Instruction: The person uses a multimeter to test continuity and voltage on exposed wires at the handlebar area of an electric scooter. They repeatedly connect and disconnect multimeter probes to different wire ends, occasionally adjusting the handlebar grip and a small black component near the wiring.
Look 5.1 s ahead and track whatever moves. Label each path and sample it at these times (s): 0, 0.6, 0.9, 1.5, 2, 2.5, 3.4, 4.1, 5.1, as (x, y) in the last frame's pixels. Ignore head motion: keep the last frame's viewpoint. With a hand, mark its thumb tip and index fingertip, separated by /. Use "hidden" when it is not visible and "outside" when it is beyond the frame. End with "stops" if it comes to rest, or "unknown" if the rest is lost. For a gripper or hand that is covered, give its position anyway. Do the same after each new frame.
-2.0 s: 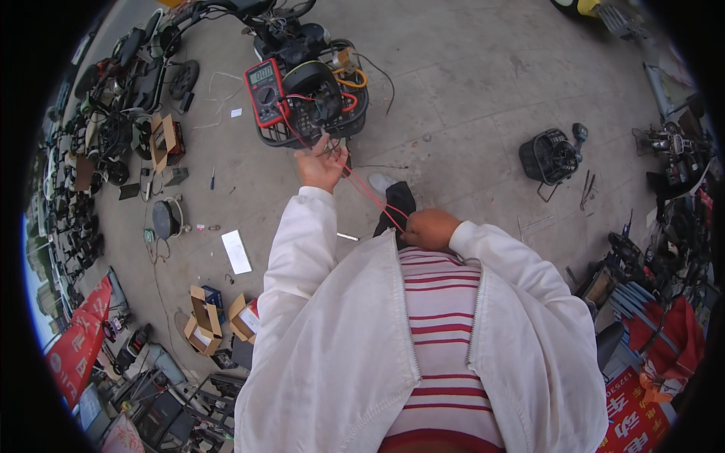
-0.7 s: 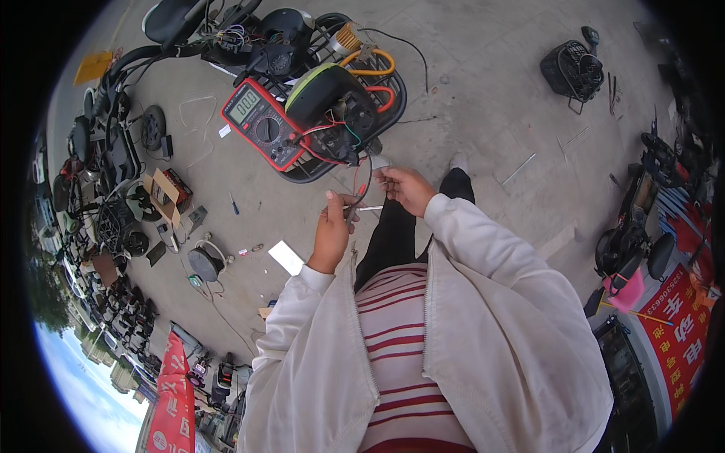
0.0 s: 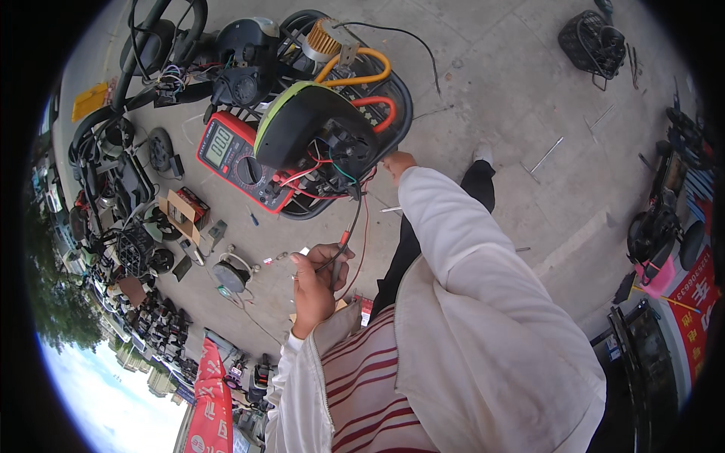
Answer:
red-tipped multimeter probe with red lead: (339, 258) (323, 256) (317, 265) (290, 236) (286, 235) (330, 237) (317, 229) (316, 239) (323, 253)
black-tipped multimeter probe with black lead: hidden hidden hidden (669, 215) hidden (343, 202) (330, 192) (318, 202) (361, 266)
thin black headlight cable: (355, 221) (342, 220) (335, 225) hidden hidden hidden (316, 229) (307, 238) (336, 254)
left hand: (293, 250)/(340, 259) (280, 253)/(326, 266) (273, 253)/(319, 260) (263, 228)/(302, 231) (263, 230)/(298, 234) (324, 228)/(341, 240) (309, 240)/(309, 219) (289, 243)/(290, 231) (329, 248)/(341, 229)
right hand: (382, 168)/(385, 164) (384, 150)/(382, 153) (491, 141)/(485, 144) (689, 220)/(686, 215) unknown

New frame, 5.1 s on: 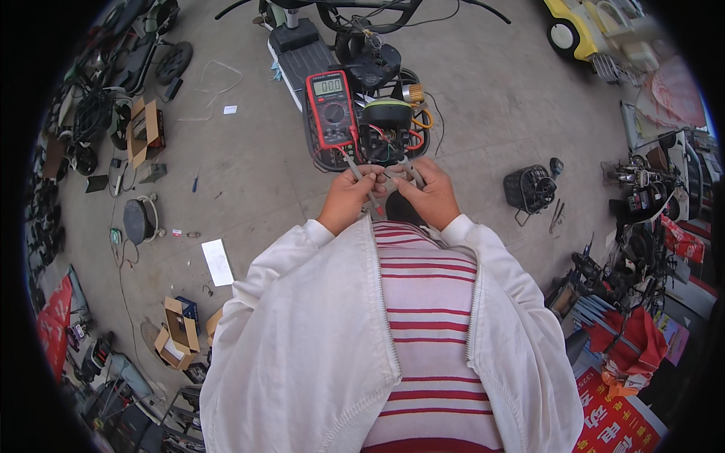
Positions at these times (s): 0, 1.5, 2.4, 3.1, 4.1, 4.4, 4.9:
red-tipped multimeter probe with red lead: (360, 179) (355, 166) (347, 159) (373, 150) (338, 169) (341, 155) (343, 147)
black-tipped multimeter probe with black lead: (413, 176) (478, 126) (400, 145) (429, 115) (345, 163) (319, 165) (314, 172)
thin black headlight cable: (385, 174) hidden (386, 182) (376, 176) (351, 193) (345, 195) (343, 193)
left hand: (373, 174)/(381, 172) (370, 160)/(375, 159) (364, 165)/(375, 164) (366, 180)/(373, 179) (327, 184)/(331, 180) (316, 186)/(319, 182) (315, 185)/(319, 183)
right hand: (399, 183)/(399, 168) (468, 134)/(472, 145) (381, 160)/(381, 161) (411, 123)/(403, 125) (342, 178)/(336, 171) (330, 175)/(325, 170) (333, 174)/(325, 169)

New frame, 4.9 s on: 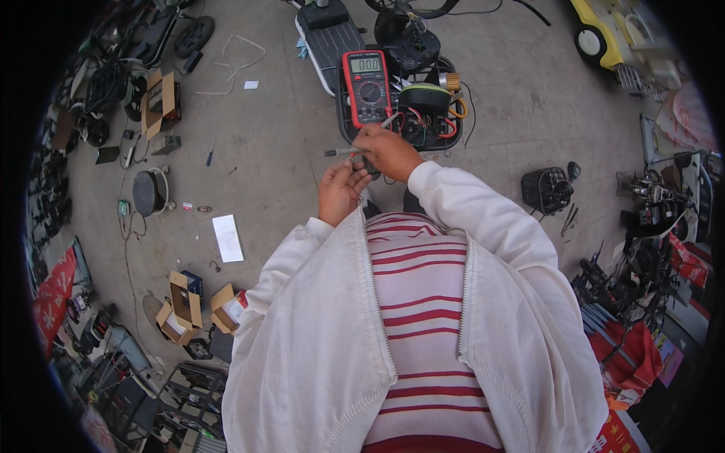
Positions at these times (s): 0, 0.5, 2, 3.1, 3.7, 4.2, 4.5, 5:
red-tipped multimeter probe with red lead: (378, 128) (369, 139) (372, 138) (371, 137) (372, 137) (371, 137) (370, 142) (376, 142)
black-tipped multimeter probe with black lead: (346, 151) (378, 136) (374, 167) (373, 167) (373, 171) (388, 174) (406, 168) (381, 187)
left hand: (345, 164)/(349, 162) (345, 165)/(348, 168) (349, 164)/(354, 164) (348, 163)/(353, 163) (350, 165)/(354, 164) (350, 165)/(353, 164) (352, 168)/(355, 168) (358, 174)/(362, 175)
right hand: (365, 155)/(357, 149) (379, 145)/(376, 134) (373, 169)/(369, 165) (374, 170)/(371, 166) (374, 172)/(374, 172) (381, 177)/(383, 174) (393, 175)/(394, 169) (376, 201)/(374, 187)

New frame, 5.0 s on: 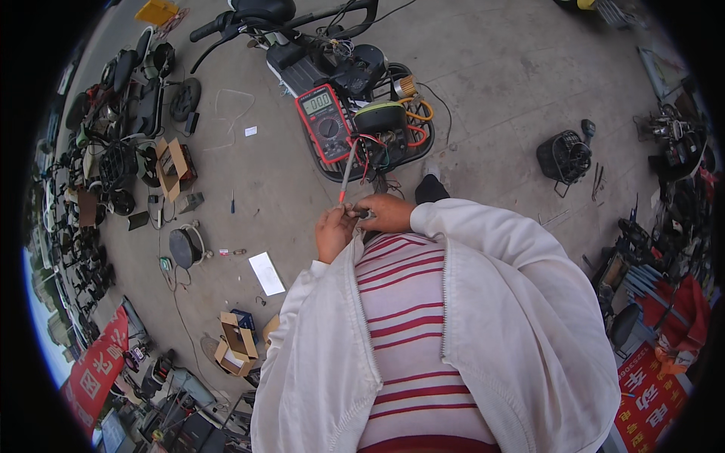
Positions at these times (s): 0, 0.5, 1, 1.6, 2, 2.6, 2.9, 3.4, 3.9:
red-tipped multimeter probe with red lead: (348, 172) (350, 174) (358, 177) (387, 182) (427, 196) (437, 201) hidden hidden hidden
black-tipped multimeter probe with black lead: (362, 213) (364, 217) (371, 185) (400, 190) (436, 191) (447, 190) hidden hidden hidden
thin black headlight cable: (358, 208) (360, 207) (367, 214) (361, 212) (373, 204) (370, 206) (368, 201) (350, 176) (362, 145)
left hand: (338, 207)/(344, 206) (340, 208)/(344, 207) (353, 210)/(356, 210) (346, 212)/(347, 209) (345, 214)/(348, 214) (337, 209)/(341, 209) (334, 202)/(338, 202) (316, 168)/(320, 168) (324, 124)/(327, 123)
right hand: (360, 228)/(357, 214) (363, 226)/(361, 214) (357, 193)/(362, 180) (398, 200)/(401, 198) (438, 204)/(446, 197) (447, 204)/(446, 198) (426, 207)/(425, 194) (429, 107)/(429, 102) (386, 69)/(382, 63)

